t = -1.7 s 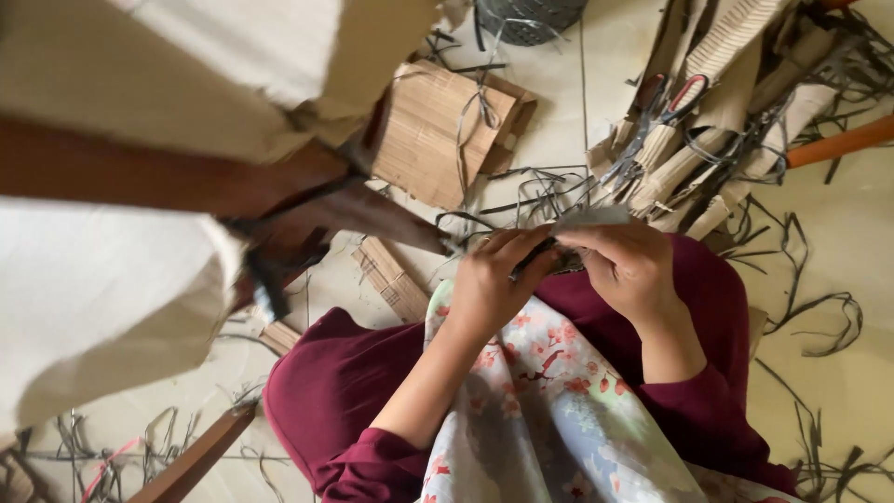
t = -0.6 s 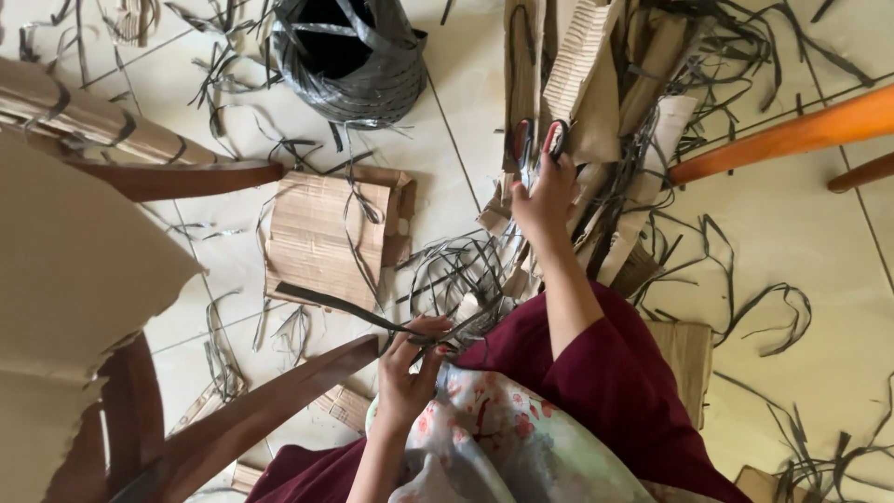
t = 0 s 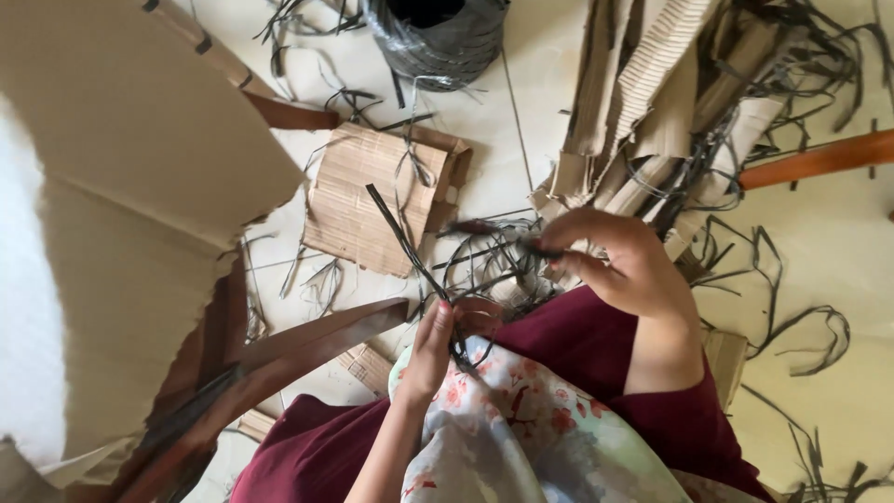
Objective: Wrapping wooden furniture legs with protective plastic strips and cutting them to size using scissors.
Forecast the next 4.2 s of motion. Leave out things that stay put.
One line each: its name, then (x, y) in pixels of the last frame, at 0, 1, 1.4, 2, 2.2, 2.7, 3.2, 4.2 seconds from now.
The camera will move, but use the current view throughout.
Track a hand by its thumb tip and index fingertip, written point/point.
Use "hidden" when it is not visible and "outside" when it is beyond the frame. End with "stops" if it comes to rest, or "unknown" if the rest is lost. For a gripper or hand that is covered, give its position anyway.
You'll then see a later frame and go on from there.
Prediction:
scissors with black and red handles: (514, 240) (476, 285) (603, 314) (530, 452) (559, 432) (470, 334) (518, 220) (545, 193)
black plastic strip bundle: (436, 286) (430, 293) (399, 330) (401, 346) (392, 348) (451, 295) (469, 276) (466, 330)
left hand: (460, 297)/(489, 297) (495, 305)/(465, 316) (423, 347)/(459, 332) (412, 379)/(421, 389) (397, 387)/(419, 382) (462, 335)/(458, 319) (461, 337)/(468, 335) (445, 357)/(449, 360)
right hand: (556, 256)/(543, 253) (520, 342)/(520, 294) (610, 352)/(600, 295) outside/(564, 426) (620, 490)/(585, 420) (454, 319)/(472, 303) (506, 231)/(514, 238) (540, 204)/(567, 202)

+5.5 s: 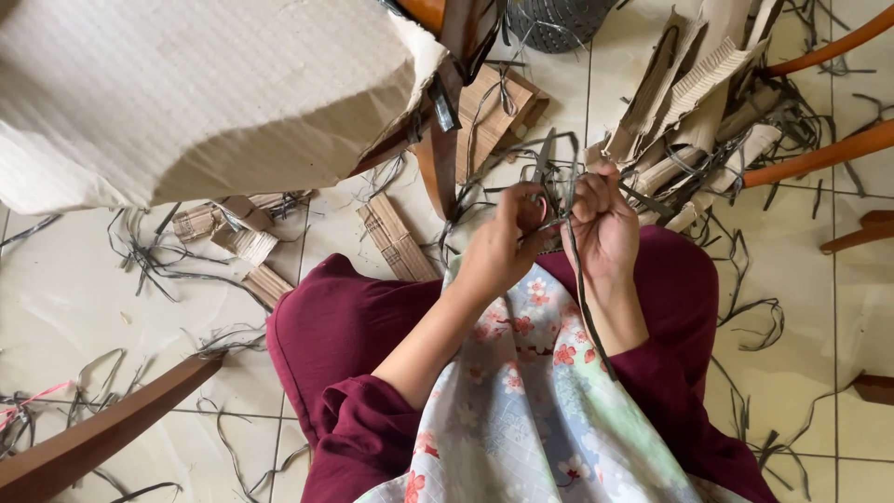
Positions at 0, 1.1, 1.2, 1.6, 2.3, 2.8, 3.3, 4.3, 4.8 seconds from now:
black plastic strip bundle: (566, 231) (564, 193) (554, 192) (540, 225) (519, 209) (543, 227) (520, 216) (485, 232) (507, 244)
left hand: (550, 232)/(535, 186) (536, 236)/(526, 270) (526, 232)/(525, 258) (529, 242)/(532, 245) (515, 229)/(518, 228) (486, 199)/(509, 188) (526, 252)/(526, 230) (486, 206)/(492, 187) (515, 203)/(534, 182)
right hand: (617, 172)/(617, 170) (598, 130)/(578, 143) (593, 142)/(574, 144) (543, 198)/(534, 205) (552, 209)/(549, 225) (683, 182)/(671, 170) (516, 221)/(527, 194) (507, 297)/(494, 299) (506, 255)/(511, 243)

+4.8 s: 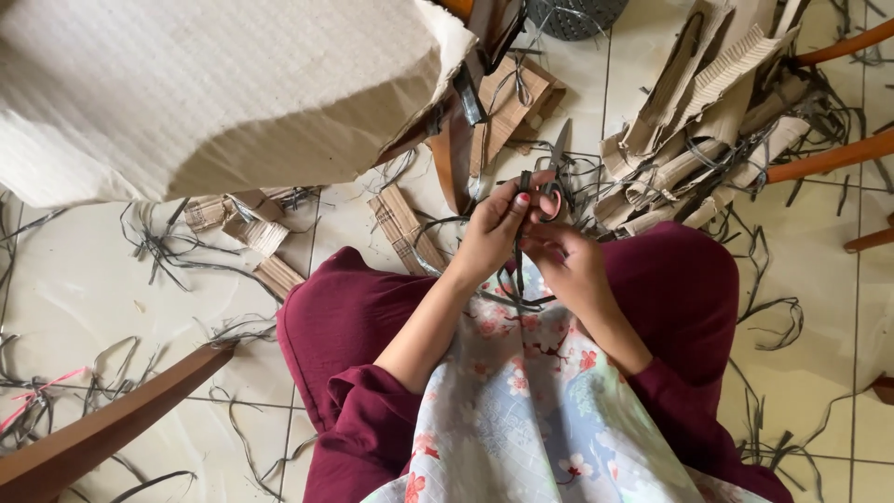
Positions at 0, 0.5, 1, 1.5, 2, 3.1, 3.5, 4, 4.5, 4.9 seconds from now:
black plastic strip bundle: (520, 235) (518, 245) (523, 241) (524, 227) (533, 232) (527, 231) (535, 215) (535, 209) (521, 199) (484, 203)
left hand: (529, 192)/(549, 172) (523, 190)/(545, 166) (526, 191)/(539, 155) (539, 204)/(535, 155) (546, 217)/(553, 177) (530, 225)/(530, 169) (534, 219)/(535, 204) (495, 231)/(495, 249) (447, 237)/(446, 258) (426, 235)/(426, 249)
right hand: (518, 246)/(523, 234) (517, 262)/(519, 266) (522, 229)/(520, 240) (542, 198)/(539, 194) (543, 203)/(544, 199) (527, 213)/(532, 208) (556, 180)/(555, 178) (601, 165)/(598, 173) (612, 151)/(611, 154) (601, 149)/(597, 161)

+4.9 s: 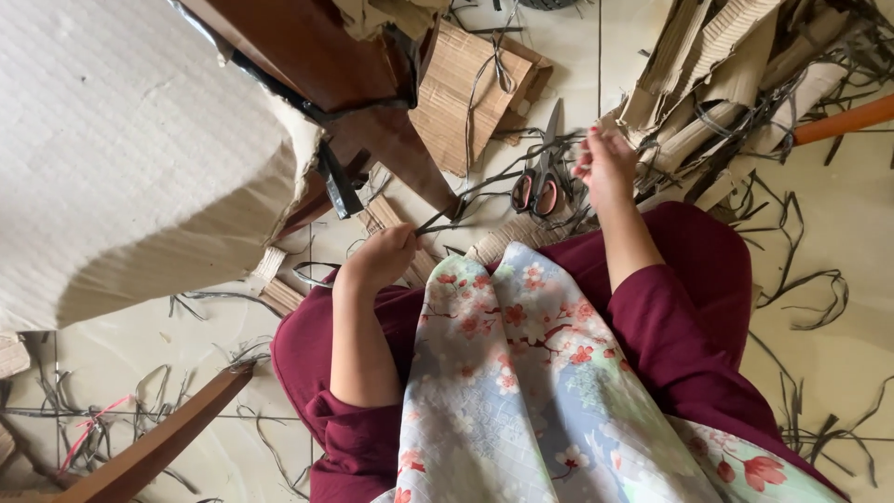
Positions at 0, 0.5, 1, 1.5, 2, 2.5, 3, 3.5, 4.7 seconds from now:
scissors with black and red handles: (542, 165) (542, 165) (592, 154) (555, 298) (539, 294) (539, 292) (531, 277) (527, 277) (543, 188)
black plastic strip bundle: (468, 198) (451, 204) (472, 185) (471, 194) (469, 203) (483, 217) (480, 196) (494, 207) (521, 213)
left hand: (409, 239)/(413, 252) (426, 226)/(434, 244) (445, 198)/(457, 211) (456, 211)/(466, 165) (460, 216)/(452, 156) (469, 224)/(449, 160) (469, 209)/(480, 212) (483, 218)/(492, 221) (514, 236)/(524, 196)
right hand: (593, 125)/(591, 137) (526, 204)/(544, 204) (571, 182)/(573, 199) (580, 349)/(559, 324) (561, 332)/(554, 317) (548, 321)/(559, 308) (534, 314)/(543, 292) (527, 313)/(534, 299) (532, 227)/(545, 225)

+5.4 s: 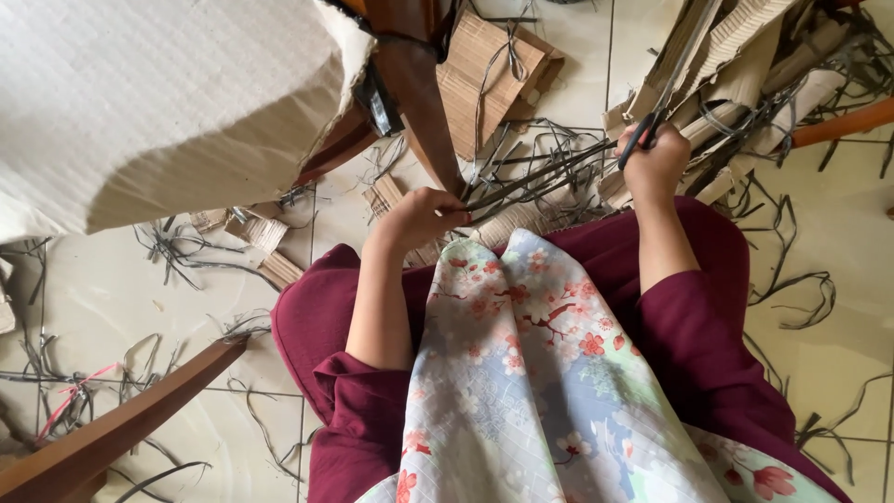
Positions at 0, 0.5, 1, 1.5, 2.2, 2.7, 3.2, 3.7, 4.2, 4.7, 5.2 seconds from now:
scissors with black and red handles: (657, 115) (656, 120) (659, 129) (673, 127) (614, 193) (553, 229) (592, 231) (551, 197) (605, 186) (605, 211) (630, 159)
black plastic strip bundle: (538, 179) (537, 177) (543, 168) (534, 192) (565, 157) (506, 164) (486, 176) (496, 179) (495, 177) (493, 178) (532, 202)
left hand: (463, 222)/(462, 213) (476, 222)/(481, 194) (475, 190)/(479, 178) (431, 240)/(438, 236) (548, 222)/(512, 199) (505, 168)/(525, 185) (477, 173)/(471, 191) (488, 181)/(479, 199) (484, 180)/(475, 203) (483, 181)/(473, 199) (519, 199)/(506, 223)
right hand: (619, 135)/(626, 133) (612, 147)/(618, 143) (614, 153)/(620, 152) (631, 148)/(635, 144) (592, 173)/(591, 175) (507, 251)/(512, 252) (673, 270)/(572, 298) (595, 210)/(548, 251) (643, 170)/(587, 188) (699, 223)/(596, 287) (717, 190)/(610, 234)

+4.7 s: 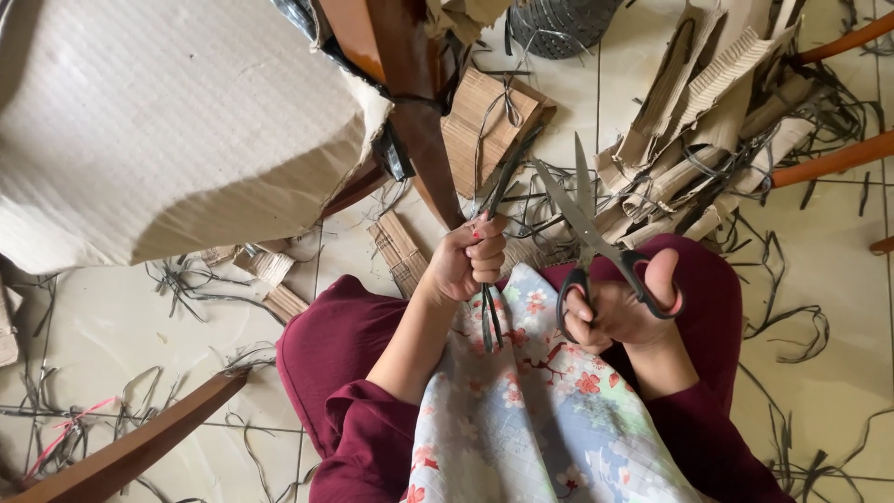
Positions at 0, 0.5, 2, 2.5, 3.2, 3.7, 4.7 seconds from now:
scissors with black and red handles: (598, 245) (620, 197) (550, 171) stops
black plastic strip bundle: (492, 212) (529, 235) (515, 227) (530, 240) (531, 231) stops
left hand: (483, 215)/(473, 232) (517, 232)/(505, 254) (526, 235)/(520, 225) (519, 247)/(476, 205) (526, 242)/(525, 228) (528, 241)/(534, 238) (537, 241)/(531, 229)
right hand: (685, 257)/(590, 317) (700, 227)/(603, 266) (538, 229)/(533, 221) (530, 235)/(534, 233) (532, 233)/(535, 221) (545, 234)/(542, 232) (544, 237)/(544, 231)

